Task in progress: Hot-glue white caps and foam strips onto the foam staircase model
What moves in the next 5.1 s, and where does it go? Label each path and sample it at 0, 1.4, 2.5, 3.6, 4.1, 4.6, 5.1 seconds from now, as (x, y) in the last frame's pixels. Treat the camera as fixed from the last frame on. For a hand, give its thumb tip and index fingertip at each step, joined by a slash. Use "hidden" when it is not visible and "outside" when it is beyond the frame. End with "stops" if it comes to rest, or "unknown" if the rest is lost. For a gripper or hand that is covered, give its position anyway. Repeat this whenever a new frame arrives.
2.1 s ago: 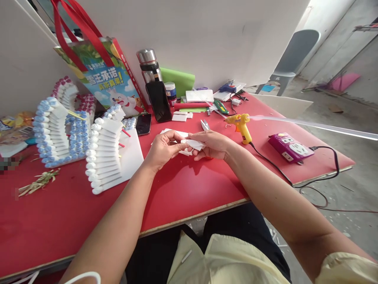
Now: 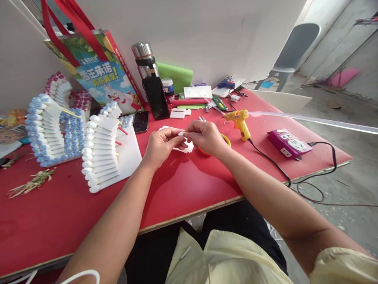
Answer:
left hand: (189, 136)/(187, 134) (180, 131)/(179, 130) (187, 137)/(183, 138) (183, 136)/(181, 137) (187, 139)/(184, 139) (185, 137)/(182, 138) (186, 136)/(181, 135)
right hand: (184, 134)/(187, 137) (188, 122)/(190, 128) (183, 130)/(185, 140) (185, 126)/(183, 137) (187, 132)/(183, 137) (184, 136)/(182, 138) (187, 135)/(185, 139)

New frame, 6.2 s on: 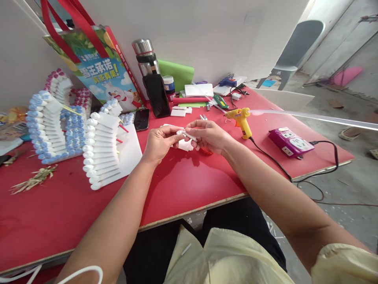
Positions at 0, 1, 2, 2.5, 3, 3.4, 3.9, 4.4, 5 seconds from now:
right hand: (184, 130)/(188, 131) (186, 134)/(187, 136) (182, 132)/(187, 135) (183, 131)/(190, 132) (183, 132)/(189, 135) (185, 135)/(188, 137) (188, 136)/(189, 138) (185, 138)/(188, 141) (185, 123)/(193, 134)

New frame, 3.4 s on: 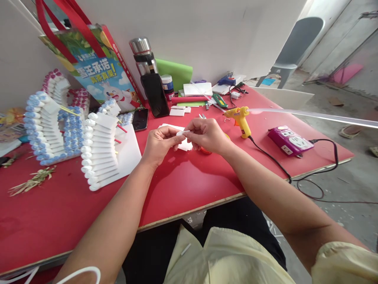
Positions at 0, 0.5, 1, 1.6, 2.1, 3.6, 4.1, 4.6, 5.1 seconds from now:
small white foam strip: (181, 133) (181, 134) (181, 135) (185, 130) (183, 128) (183, 133) (181, 136) (175, 132) (170, 131)
left hand: (187, 137)/(184, 135) (187, 135)/(187, 135) (191, 139)/(184, 138) (185, 133)/(187, 132) (182, 131)/(183, 133) (188, 138)/(185, 134) (185, 139)/(186, 139) (180, 130)/(179, 129) (173, 131)/(175, 128)
right hand: (184, 135)/(186, 136) (186, 136)/(188, 137) (183, 137)/(186, 141) (183, 123)/(192, 134) (185, 119)/(190, 129) (182, 125)/(188, 134) (181, 137)/(187, 140) (189, 133)/(199, 140) (241, 128)/(249, 129)

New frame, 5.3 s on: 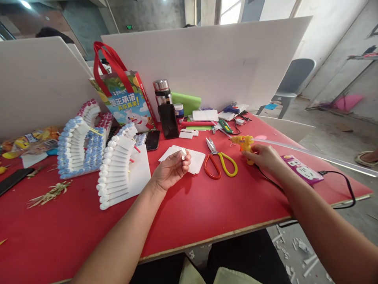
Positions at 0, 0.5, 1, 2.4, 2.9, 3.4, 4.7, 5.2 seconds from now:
yellow hot glue gun: (246, 144) (251, 135) (213, 151) (210, 156) (211, 155) stops
right hand: (242, 153)/(249, 158) (245, 148)/(244, 145) (207, 155)/(214, 167) (203, 161)/(212, 169) (204, 161)/(213, 168) (204, 162)/(211, 167) (206, 160)/(215, 167) (206, 161)/(212, 167)

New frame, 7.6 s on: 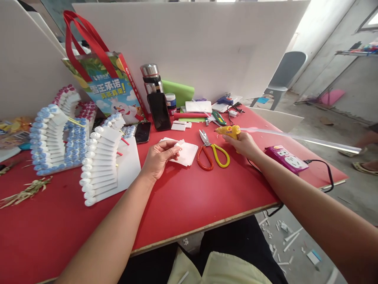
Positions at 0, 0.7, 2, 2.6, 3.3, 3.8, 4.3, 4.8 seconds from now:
left hand: (181, 148)/(180, 144) (178, 146)/(175, 148) (185, 150)/(183, 150) (186, 151)/(182, 152) (187, 151)/(184, 153) (187, 152)/(185, 153) (190, 152)/(184, 153) (188, 152)/(186, 147)

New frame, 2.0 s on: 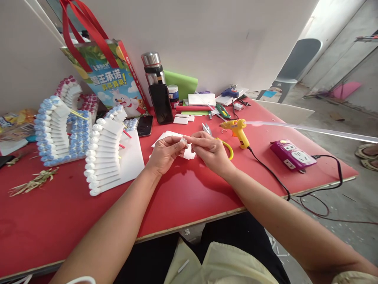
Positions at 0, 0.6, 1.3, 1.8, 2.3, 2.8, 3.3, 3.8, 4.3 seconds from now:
left hand: (187, 142)/(185, 142) (188, 143)/(184, 145) (189, 144)/(186, 146) (189, 145)/(187, 146) (192, 145)/(186, 146) (190, 144)/(188, 139) (190, 144)/(190, 142) (193, 144)/(197, 139) (193, 143)/(196, 140)
right hand: (194, 146)/(182, 138) (196, 147)/(182, 141) (197, 149)/(181, 144) (197, 150)/(182, 143) (196, 151)/(182, 144) (201, 143)/(190, 135) (197, 145)/(187, 140) (191, 142)/(190, 134) (193, 143)/(193, 140)

